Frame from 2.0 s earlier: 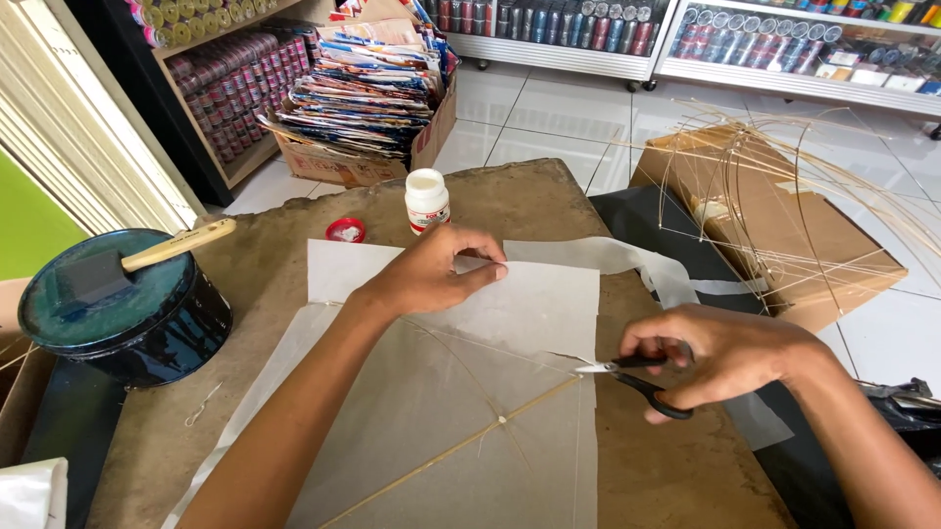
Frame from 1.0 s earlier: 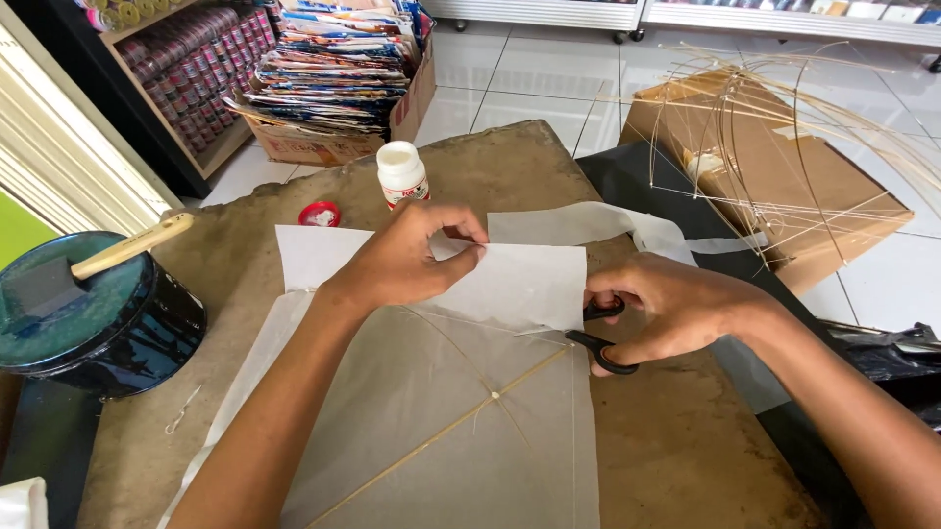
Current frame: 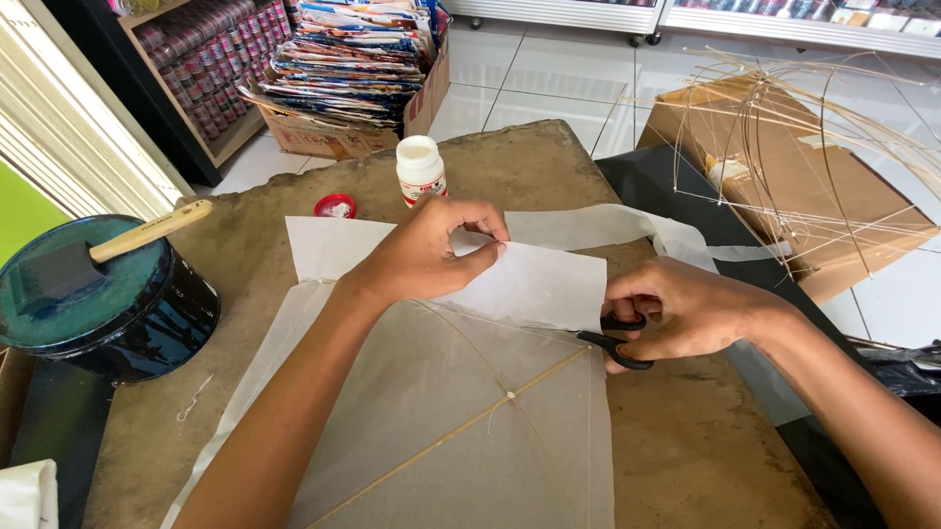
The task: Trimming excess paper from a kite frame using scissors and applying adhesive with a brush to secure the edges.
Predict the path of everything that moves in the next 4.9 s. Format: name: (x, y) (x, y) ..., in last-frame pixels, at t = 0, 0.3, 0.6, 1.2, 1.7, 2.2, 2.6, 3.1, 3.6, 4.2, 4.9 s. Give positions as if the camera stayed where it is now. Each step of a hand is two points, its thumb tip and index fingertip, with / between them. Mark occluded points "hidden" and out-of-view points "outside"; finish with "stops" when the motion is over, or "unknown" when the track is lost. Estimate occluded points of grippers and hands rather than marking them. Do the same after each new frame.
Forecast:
black-handled scissors: (591, 336) (593, 337) (589, 337) (585, 336) (575, 335) (569, 333) (568, 334) (562, 331) (558, 330) stops
left hand: (492, 248)/(505, 247) (493, 248)/(503, 247) (493, 248)/(503, 247) (492, 247)/(502, 248) (490, 247)/(501, 248) (489, 245)/(500, 246) (471, 247)/(484, 240) (465, 241)/(476, 237) (463, 241)/(474, 238) (462, 241)/(475, 240) (460, 248)/(472, 247)
right hand: (603, 368)/(631, 342) (602, 367)/(633, 349) (600, 372)/(629, 350) (595, 368)/(622, 349) (588, 364)/(610, 349) (571, 379)/(597, 356) (573, 376)/(600, 354) (563, 369)/(593, 347) (562, 370)/(596, 349) (568, 357)/(590, 344) (562, 358)/(592, 337)

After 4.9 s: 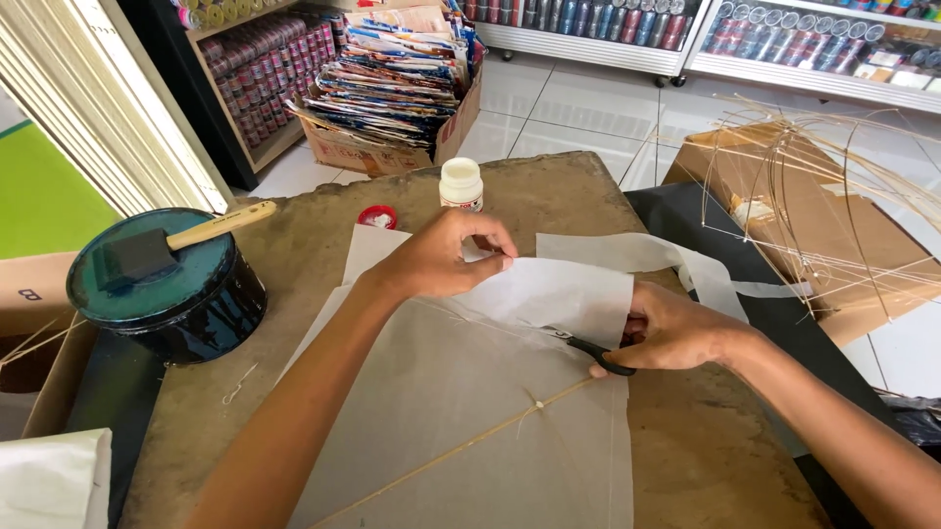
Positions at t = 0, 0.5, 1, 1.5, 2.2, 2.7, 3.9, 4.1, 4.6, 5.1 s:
black-handled scissors: (581, 345) (577, 344) (567, 343) (569, 344) (567, 341) (600, 346) (589, 342) (585, 341) (581, 340) (576, 338)
white paper kite with bamboo frame: (472, 395) (472, 396) (469, 395) (470, 396) (472, 397) (491, 398) stops
right hand: (589, 373)/(619, 355) (586, 371)/(600, 357) (576, 374)/(593, 357) (568, 373)/(589, 358) (580, 362)/(593, 351) (603, 374)/(624, 358) (587, 373)/(619, 356) (572, 368)/(612, 353) (594, 369)/(627, 359) (583, 368)/(620, 359)

